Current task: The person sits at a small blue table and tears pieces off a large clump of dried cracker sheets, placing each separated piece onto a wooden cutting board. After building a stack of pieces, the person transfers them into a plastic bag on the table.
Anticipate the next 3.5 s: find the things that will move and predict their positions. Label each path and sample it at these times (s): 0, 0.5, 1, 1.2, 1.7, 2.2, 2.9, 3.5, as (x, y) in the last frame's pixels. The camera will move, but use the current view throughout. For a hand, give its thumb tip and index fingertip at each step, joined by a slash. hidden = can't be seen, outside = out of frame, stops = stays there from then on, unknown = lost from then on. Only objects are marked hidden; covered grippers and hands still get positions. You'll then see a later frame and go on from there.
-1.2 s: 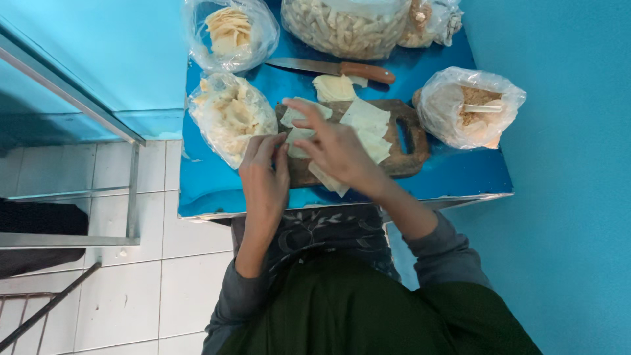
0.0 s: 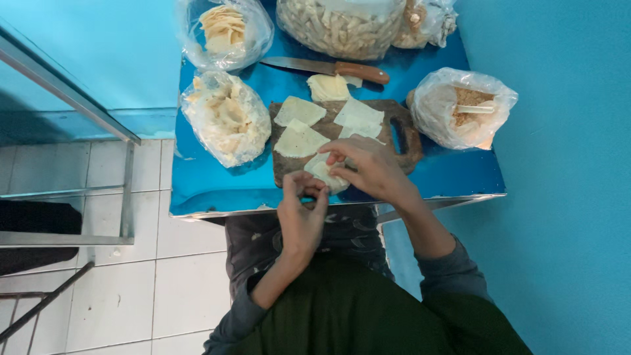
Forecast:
pale square cracker sheets: (326, 173) (326, 172) (320, 169) (331, 168) (309, 169) (308, 164) stops
white plastic spoon: (474, 108) (474, 108) (474, 108) (474, 108) (474, 108) (474, 108) (493, 108) (508, 107)
left hand: (327, 190)/(309, 175) (328, 190)/(301, 163) (321, 182)/(313, 144) (318, 165)/(318, 128) (288, 167)/(290, 133) (288, 168)/(288, 137) (278, 170)/(278, 154) (441, 127)/(443, 115)
right hand: (330, 172)/(322, 147) (336, 170)/(328, 149) (341, 181)/(338, 157) (343, 171)/(347, 147) (327, 167)/(330, 142) (328, 160)/(326, 139) (458, 123)/(464, 110) (496, 107)/(502, 102)

